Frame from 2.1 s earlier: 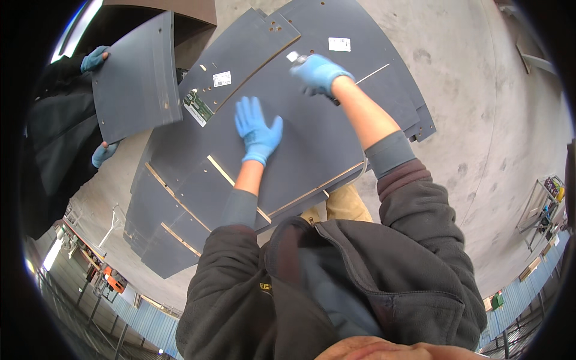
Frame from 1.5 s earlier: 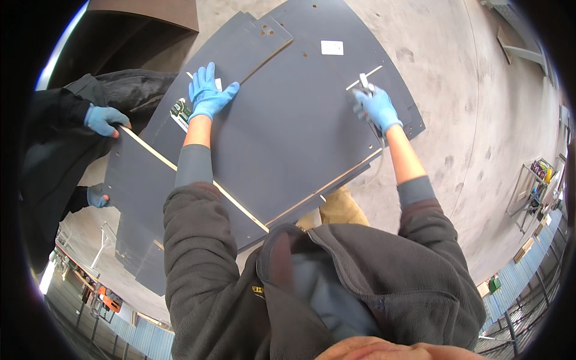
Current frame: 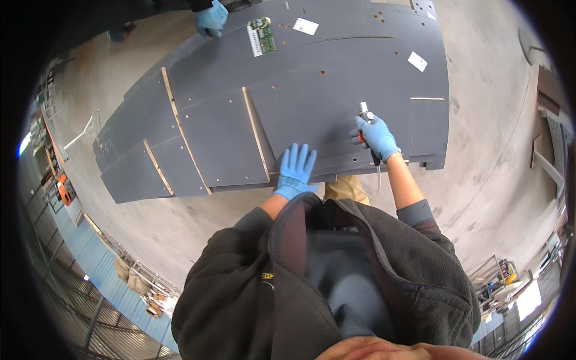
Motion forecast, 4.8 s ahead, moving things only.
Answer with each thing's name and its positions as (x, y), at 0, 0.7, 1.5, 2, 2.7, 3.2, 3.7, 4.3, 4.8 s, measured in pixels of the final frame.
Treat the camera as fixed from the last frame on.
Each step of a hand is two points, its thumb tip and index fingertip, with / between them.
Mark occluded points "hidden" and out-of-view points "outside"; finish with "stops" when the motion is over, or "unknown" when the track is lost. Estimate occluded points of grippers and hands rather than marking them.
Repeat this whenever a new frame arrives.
air blow gun with clear hose: (367, 121) (358, 107) (347, 107) (217, 64) (287, 164) (319, 164) (299, 184) (282, 188) (368, 100)
left hand: (315, 184)/(311, 150) (279, 172)/(247, 161) (274, 168)/(240, 160) (286, 156)/(262, 131) (275, 152)/(262, 130) stops
right hand: (355, 119)/(355, 122) (349, 108)/(351, 112) (335, 108)/(340, 114) (217, 81)/(228, 82) (296, 173)/(293, 165) (321, 172)/(325, 165) (302, 193)/(303, 186) (286, 199)/(292, 197) (351, 104)/(354, 110)

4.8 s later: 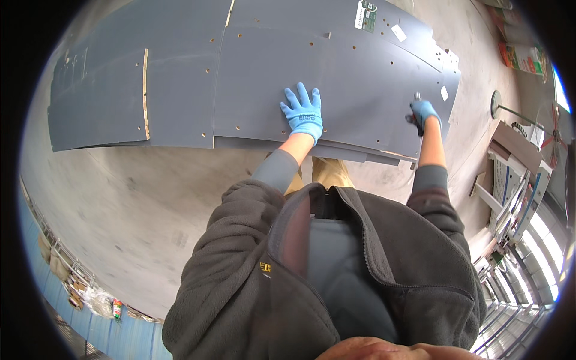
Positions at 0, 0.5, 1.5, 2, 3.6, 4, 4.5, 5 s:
air blow gun with clear hose: (418, 104) (260, 113) (410, 112) (352, 95) (312, 167) (361, 142) (379, 147) (381, 144)
gray notched panel with white label: hidden hidden hidden hidden (277, 76) (299, 76) (297, 78) (287, 76)
left hand: (316, 120)/(315, 90) (325, 114)/(317, 92) (316, 123)/(315, 91) (314, 120)/(311, 89) (230, 124)/(230, 126) (235, 120)/(231, 124) (237, 120)/(239, 122) (242, 122)/(242, 123)
right hand: (404, 102)/(401, 107) (263, 118)/(260, 115) (401, 112)/(402, 107) (344, 99)/(344, 104) (310, 174)/(314, 173) (356, 144)/(356, 147) (369, 141)/(367, 148) (369, 139)/(369, 139)

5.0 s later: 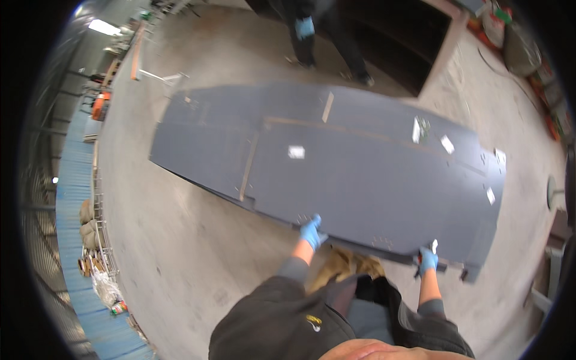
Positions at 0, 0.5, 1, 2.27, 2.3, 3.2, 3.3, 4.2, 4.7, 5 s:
air blow gun with clear hose: (431, 251) (424, 253) (425, 250) (290, 214) (287, 215) (270, 208) (272, 179) (274, 200) (251, 186) (234, 187)
gray notched panel with white label: (360, 184) (362, 182) (361, 177) (328, 170) stops
left hand: (317, 215)/(318, 217) (318, 213)/(319, 214) (318, 212)/(318, 217) (247, 188)/(249, 199) (247, 189)/(249, 199) (247, 194)/(247, 201) (248, 194)/(248, 202) (248, 200)/(252, 206) (218, 184)/(223, 192) (220, 185)/(224, 194)
right hand: (421, 246)/(422, 246) (416, 246)/(418, 245) (416, 241)/(418, 241) (280, 217)/(288, 223) (278, 220)/(286, 225) (269, 208)/(278, 207) (269, 186)/(278, 187) (269, 204)/(279, 209) (245, 190)/(253, 195) (228, 191)/(237, 195)

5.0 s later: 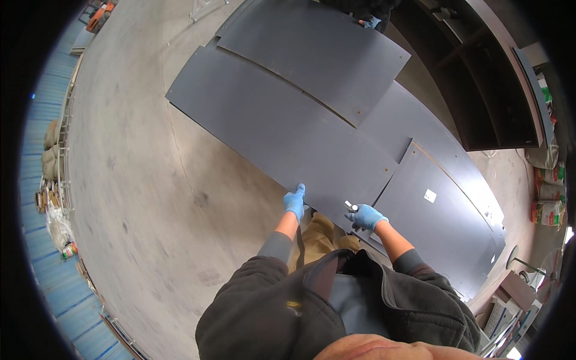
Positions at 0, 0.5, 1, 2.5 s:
air blow gun with clear hose: (354, 210) (354, 212) (363, 209) (350, 176)
plain gray notched panel: (315, 54) (315, 54) (315, 54) (257, 79)
left hand: (301, 183)/(300, 194) (304, 184)/(300, 197) (289, 169)/(273, 171) (252, 129)/(243, 133)
right hand: (348, 214)/(352, 219) (348, 216)/(351, 221) (356, 215)/(355, 207) (341, 178)/(344, 184)

